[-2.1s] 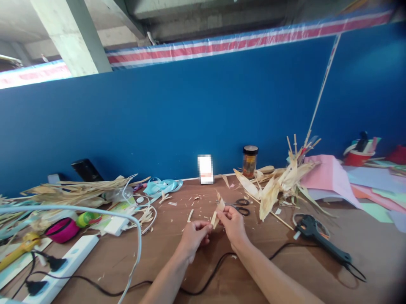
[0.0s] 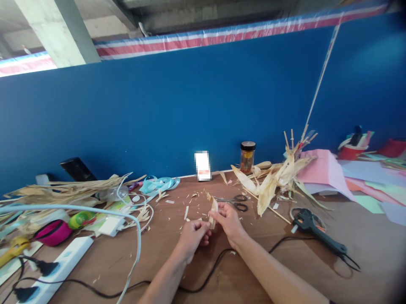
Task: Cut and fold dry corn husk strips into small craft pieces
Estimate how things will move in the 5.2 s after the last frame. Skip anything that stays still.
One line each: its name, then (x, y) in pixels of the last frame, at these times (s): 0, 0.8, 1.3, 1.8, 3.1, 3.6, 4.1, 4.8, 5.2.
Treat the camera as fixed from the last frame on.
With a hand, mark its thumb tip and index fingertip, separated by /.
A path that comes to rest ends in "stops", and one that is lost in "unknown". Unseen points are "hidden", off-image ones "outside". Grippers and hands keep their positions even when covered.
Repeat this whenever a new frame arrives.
pale dry corn husk strip: (213, 214) (213, 211) (213, 214) (212, 215) (188, 210) stops
black-handled scissors: (236, 203) (236, 203) (236, 203) (236, 203) (232, 200) (227, 199) (228, 201) (231, 203) (215, 215)
left hand: (211, 222)/(211, 229) (211, 221)/(210, 224) (211, 223)/(210, 227) (212, 218)/(212, 217) (189, 210)/(190, 211) stops
right hand: (212, 211)/(214, 207) (212, 213)/(215, 208) (213, 210)/(218, 204) (213, 211)/(217, 204) (237, 207)/(235, 205) (234, 207)/(229, 196) (232, 208)/(230, 199) (240, 205)/(235, 202) (210, 218)/(210, 207)

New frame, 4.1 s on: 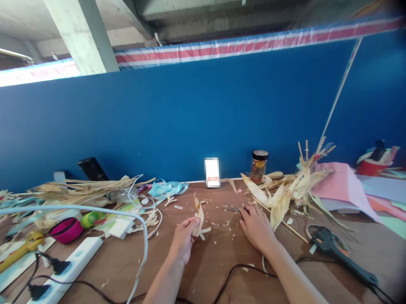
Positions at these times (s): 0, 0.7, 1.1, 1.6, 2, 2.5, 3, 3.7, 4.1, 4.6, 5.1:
pale dry corn husk strip: (199, 220) (200, 219) (200, 219) (199, 217) (206, 221) (207, 222) (207, 223) (207, 222) (207, 222) (206, 225) (205, 227)
black-handled scissors: (239, 211) (243, 214) (228, 227) (228, 241) (223, 235) (222, 236) (222, 235) (222, 235) (222, 235) (222, 235) (237, 213)
left hand: (199, 219)/(200, 219) (201, 219)/(202, 219) (201, 219)/(201, 220) (199, 217)/(200, 219) (205, 222)/(206, 226) (206, 223)/(207, 226) (206, 222)/(207, 226) (206, 223)/(207, 226) (206, 223)/(207, 226) (206, 222)/(207, 225) (206, 221)/(207, 221)
right hand: (244, 219)/(241, 209) (252, 217)/(246, 213) (222, 228)/(221, 217) (223, 246)/(216, 236) (227, 245)/(217, 235) (225, 243)/(217, 236) (225, 244)/(218, 237) (224, 243)/(217, 237) (223, 243)/(217, 237) (223, 243)/(217, 238) (239, 220)/(241, 214)

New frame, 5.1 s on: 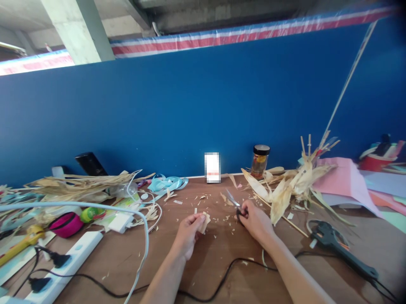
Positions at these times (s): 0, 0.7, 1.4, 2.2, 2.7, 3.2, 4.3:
pale dry corn husk strip: (205, 222) (208, 222) (203, 218) (188, 214) (189, 216) stops
left hand: (206, 216)/(207, 216) (209, 220)/(208, 214) (204, 216)/(204, 211) (186, 212)/(186, 208) unknown
right hand: (239, 215)/(241, 209) (248, 208)/(244, 201) (253, 207)/(247, 204) (236, 214)/(231, 208) (205, 229)/(205, 225) (202, 220)/(204, 220) (205, 211)/(204, 211)

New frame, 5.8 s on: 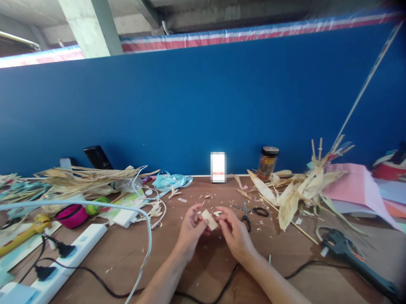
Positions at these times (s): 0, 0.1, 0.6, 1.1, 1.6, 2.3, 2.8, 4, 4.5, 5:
pale dry corn husk strip: (210, 220) (207, 217) (213, 220) (214, 221) (215, 218) (215, 219) (215, 220) (216, 221) (216, 225) (218, 234)
left hand: (209, 220)/(205, 210) (205, 217)/(201, 207) (214, 224)/(213, 216) (214, 224)/(213, 221) (212, 221)/(214, 222) (211, 222)/(211, 224) (212, 222)/(211, 225) (214, 223)/(210, 212) (218, 227)/(218, 217) (217, 226)/(216, 218)
right hand: (222, 222)/(218, 211) (220, 226)/(215, 213) (220, 222)/(217, 220) (220, 221)/(219, 222) (221, 220)/(221, 223) (222, 219)/(224, 222) (221, 219)/(225, 222) (222, 221)/(224, 217) (221, 220)/(221, 224) (218, 224)/(219, 222)

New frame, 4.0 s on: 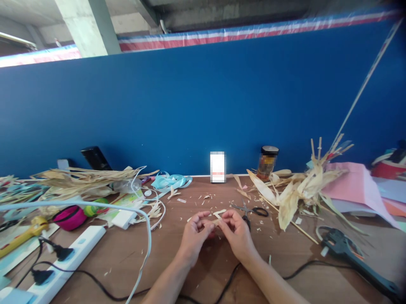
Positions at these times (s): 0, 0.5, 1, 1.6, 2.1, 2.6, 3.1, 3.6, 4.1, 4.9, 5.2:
pale dry corn husk strip: (216, 222) (215, 226) (217, 235) (212, 221) (214, 220) stops
left hand: (213, 224)/(209, 213) (217, 228)/(218, 218) (216, 227)/(215, 219) (209, 221)/(208, 215) (211, 222)/(213, 222) (212, 226)/(214, 221) (210, 223)/(212, 223) (211, 223)/(210, 225) (211, 222)/(204, 215) (213, 223)/(207, 216) (213, 224)/(208, 217)
right hand: (221, 221)/(223, 218) (221, 221)/(220, 224) (218, 225)/(218, 223) (219, 224)/(216, 223) (221, 221)/(219, 223) (220, 222)/(221, 221) (221, 221)/(221, 223) (220, 220)/(222, 222) (220, 220)/(223, 222) (222, 220)/(227, 214) (222, 220)/(227, 214)

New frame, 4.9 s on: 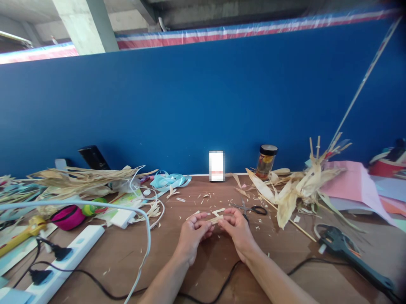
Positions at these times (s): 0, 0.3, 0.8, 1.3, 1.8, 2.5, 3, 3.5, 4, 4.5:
left hand: (212, 222)/(206, 215) (213, 223)/(207, 216) (210, 222)/(206, 215) (215, 225)/(210, 216) (213, 222)/(211, 212) (214, 225)/(213, 216) (207, 220)/(203, 210) (211, 223)/(204, 208) (204, 216)/(199, 206) (210, 220)/(206, 209)
right hand: (221, 219)/(226, 213) (221, 219)/(226, 213) (220, 219)/(226, 212) (220, 220)/(225, 214) (220, 219)/(225, 214) (218, 222)/(221, 215) (217, 223)/(218, 215) (215, 226)/(219, 219) (214, 226)/(219, 220) (216, 223)/(221, 218)

